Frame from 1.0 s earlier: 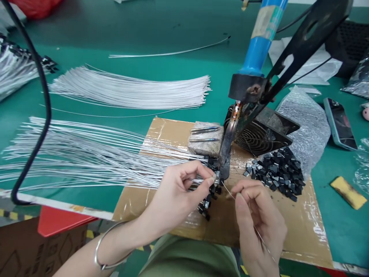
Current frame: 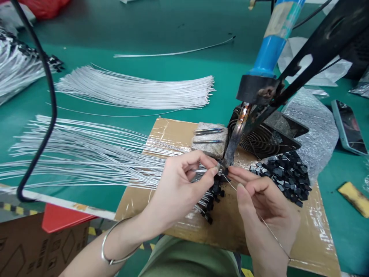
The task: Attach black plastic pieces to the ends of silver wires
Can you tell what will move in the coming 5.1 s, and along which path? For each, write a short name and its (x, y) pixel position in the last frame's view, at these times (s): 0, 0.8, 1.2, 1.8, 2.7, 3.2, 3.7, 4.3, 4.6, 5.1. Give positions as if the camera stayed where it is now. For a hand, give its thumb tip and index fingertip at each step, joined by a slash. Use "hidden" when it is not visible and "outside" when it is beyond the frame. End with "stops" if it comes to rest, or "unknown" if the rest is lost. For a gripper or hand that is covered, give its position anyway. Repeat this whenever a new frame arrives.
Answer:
thin solder wire: (259, 215) (258, 217) (256, 216) (255, 220) (253, 220) (253, 221) (252, 221) (250, 223) stops
right hand: (237, 185)/(240, 200) (235, 185)/(238, 200) (236, 186)/(239, 200) (234, 187)/(236, 200) (233, 187)/(234, 200) (232, 187)/(234, 199) (230, 186)/(232, 196) (230, 186)/(230, 196) stops

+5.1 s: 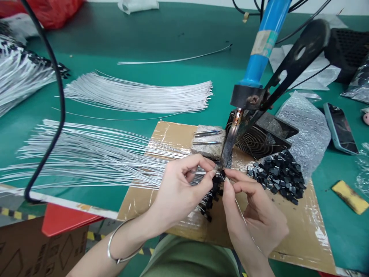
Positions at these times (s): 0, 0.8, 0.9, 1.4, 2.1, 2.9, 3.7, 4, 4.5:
thin solder wire: (244, 219) (244, 219) (244, 220) (244, 220) (260, 214) hidden hidden hidden hidden
small black plastic piece: (221, 173) (220, 174) (220, 174) (220, 175) (219, 176) (214, 181) hidden hidden hidden
pair of silver-white wires: hidden hidden hidden hidden hidden hidden (127, 109) (124, 110) (109, 135)
small black plastic piece: hidden hidden hidden hidden hidden hidden (256, 184) (256, 185) (242, 191)
left hand: (213, 172)/(215, 178) (212, 172)/(214, 179) (212, 172)/(215, 179) (211, 173)/(214, 179) (211, 174)/(212, 180) (206, 179)/(206, 188) (182, 113)/(181, 114) (179, 110)/(178, 112) (168, 136)/(166, 143)
right hand: (226, 183)/(226, 191) (226, 183)/(225, 191) (226, 183)/(225, 191) (224, 183)/(225, 190) (244, 180)/(242, 184) (290, 199)/(261, 184) (296, 196)/(265, 185) (293, 197)/(264, 185) unknown

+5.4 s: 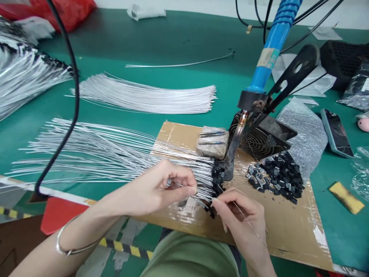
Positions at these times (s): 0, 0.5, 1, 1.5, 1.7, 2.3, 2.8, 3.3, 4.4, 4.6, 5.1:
thin solder wire: (249, 222) (250, 218) (250, 213) (249, 213) (249, 212) (249, 209) (252, 208) (254, 205) (251, 208) (252, 206) (251, 209)
pair of silver-white wires: (135, 169) (141, 173) (143, 169) stops
small black plastic piece: (212, 202) (220, 194) (217, 188) (218, 187) (218, 188) (218, 191) (219, 188) (218, 184) (220, 189) stops
left hand: (200, 189)/(188, 202) (214, 189)/(208, 200) (215, 185)/(211, 194) (215, 184)/(209, 195) (215, 185)/(210, 196) (213, 188)/(210, 200) (213, 186)/(211, 196) (213, 183)/(211, 192) (214, 188)/(210, 195) (215, 188)/(211, 196) (212, 185)/(212, 194)
right hand: (213, 198)/(214, 213) (241, 190)/(221, 196) (230, 190)/(219, 189) (224, 190)/(217, 189) (222, 190)/(217, 191) (223, 192)/(217, 196) (226, 190)/(219, 193) (229, 188)/(218, 187) (223, 190)/(218, 193) (224, 191)/(219, 196) (225, 190)/(220, 191)

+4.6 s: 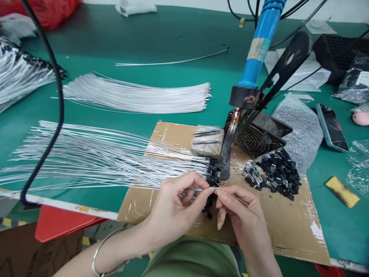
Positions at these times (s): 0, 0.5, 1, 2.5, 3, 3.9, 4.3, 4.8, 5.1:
thin solder wire: (248, 206) (247, 209) (248, 215) (250, 211) (248, 213) (251, 219) (251, 210) (253, 204) (254, 205)
pair of silver-white wires: (133, 175) (134, 174) (136, 173) (139, 172) (140, 172) (141, 168) (143, 164) (145, 161) (144, 161)
small black plastic piece: (216, 190) (215, 188) (215, 187) (218, 189) (218, 189) (219, 176) (220, 171) (221, 167) (221, 167)
left hand: (210, 189)/(206, 198) (208, 186)/(208, 195) (210, 185)/(208, 193) (215, 189)/(215, 195) (216, 188)/(216, 196) (215, 176)/(213, 183) (214, 169)/(213, 176) (215, 166)/(214, 171) (214, 166)/(214, 171)
right hand: (219, 192)/(215, 197) (221, 191)/(215, 192) (228, 190)/(220, 188) (224, 189)/(219, 182) (224, 189)/(217, 182) (230, 194)/(233, 205) (230, 186)/(233, 196) (234, 179)/(236, 192) (233, 180)/(235, 193)

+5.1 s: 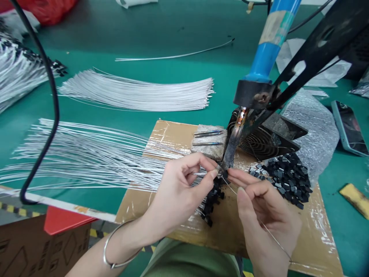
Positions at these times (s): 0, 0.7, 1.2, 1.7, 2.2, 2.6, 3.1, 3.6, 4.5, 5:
thin solder wire: (261, 220) (259, 221) (257, 221) (257, 222) (256, 222) (255, 222) (253, 224) (250, 228) stops
right hand: (237, 188)/(239, 204) (237, 187)/(237, 202) (236, 189)/(238, 205) (235, 190)/(237, 204) (233, 190)/(236, 203) (233, 189)/(234, 201) (231, 190)/(233, 201) (232, 190)/(231, 203) (228, 190)/(229, 198) (229, 189)/(230, 197)

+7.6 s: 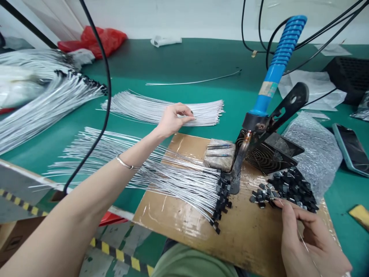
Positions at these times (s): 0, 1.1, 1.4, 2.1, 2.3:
thin solder wire: hidden (309, 250) (323, 261) (250, 249) (249, 248)
pair of silver-white wires: (157, 115) (155, 116) (146, 130) (150, 182) (151, 187)
small black plastic piece: hidden (272, 204) (282, 224) (227, 214) (226, 214)
left hand: (195, 118)/(191, 119) (194, 113)/(191, 115) (186, 137)/(177, 140) (205, 206)/(205, 202) (219, 216)/(222, 218)

